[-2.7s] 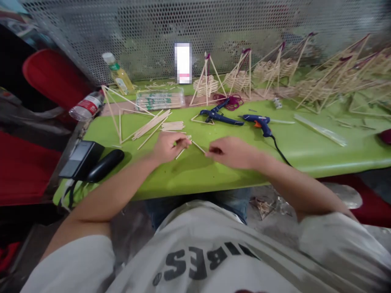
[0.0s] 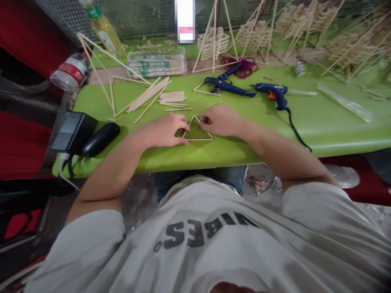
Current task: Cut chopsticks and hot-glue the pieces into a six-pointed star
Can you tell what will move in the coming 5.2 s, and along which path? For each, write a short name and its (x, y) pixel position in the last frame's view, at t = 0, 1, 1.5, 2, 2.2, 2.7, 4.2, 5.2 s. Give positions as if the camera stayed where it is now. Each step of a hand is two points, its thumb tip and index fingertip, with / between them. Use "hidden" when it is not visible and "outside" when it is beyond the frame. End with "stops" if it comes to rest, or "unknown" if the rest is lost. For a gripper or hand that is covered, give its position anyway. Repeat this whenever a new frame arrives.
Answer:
left hand: (187, 142)/(189, 133) (188, 139)/(188, 134) (187, 139)/(189, 132) (180, 136)/(187, 131) (183, 141)/(187, 132) (184, 141)/(186, 133) (190, 140)/(190, 129) (191, 121)/(193, 119)
right hand: (201, 123)/(206, 127) (201, 123)/(207, 128) (199, 124)/(207, 127) (214, 143)/(216, 129) (212, 140)/(215, 129) (212, 138)/(216, 130) (213, 138)/(213, 134) (200, 118)/(196, 120)

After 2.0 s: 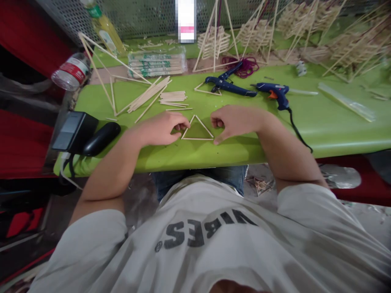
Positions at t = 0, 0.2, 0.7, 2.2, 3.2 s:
left hand: (180, 135)/(188, 131) (183, 140)/(187, 131) (185, 141)/(187, 133) (190, 140)/(191, 129) (191, 121)/(193, 118)
right hand: (214, 143)/(217, 129) (212, 140)/(216, 128) (212, 137)/(217, 129) (214, 138)/(214, 134) (201, 118)/(197, 119)

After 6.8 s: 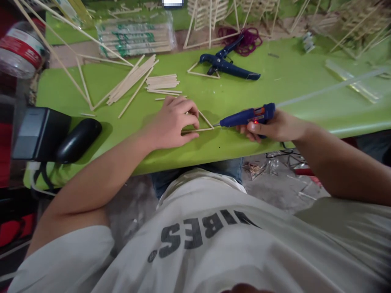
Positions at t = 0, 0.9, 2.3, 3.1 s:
right hand: (245, 127)/(243, 132) (237, 134)/(245, 132) (233, 132)/(246, 134) (233, 134)/(244, 133)

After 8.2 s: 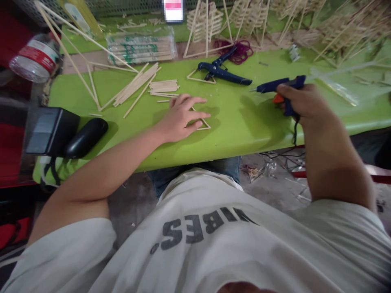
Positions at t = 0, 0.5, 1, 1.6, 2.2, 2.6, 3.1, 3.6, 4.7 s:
blue hot glue gun: (284, 88) (278, 92) (270, 97) stops
left hand: (199, 123)/(206, 120) (185, 100)/(190, 104) (196, 130)/(195, 131) stops

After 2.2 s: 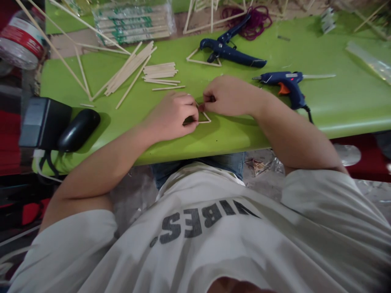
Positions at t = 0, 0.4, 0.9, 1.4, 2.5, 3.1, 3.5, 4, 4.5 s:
left hand: (194, 120)/(195, 123) (194, 120)/(195, 122) (195, 120)/(195, 123) (194, 120)/(195, 122) (195, 120)/(194, 122) (183, 92)/(170, 100) (184, 99)/(173, 103) (187, 101)/(175, 105) (186, 104)/(176, 106)

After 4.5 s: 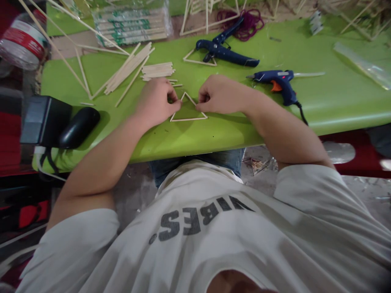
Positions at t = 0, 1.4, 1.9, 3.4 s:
left hand: (184, 102)/(174, 104) (184, 120)/(182, 103) (186, 119)/(182, 102) (181, 116)/(181, 102)

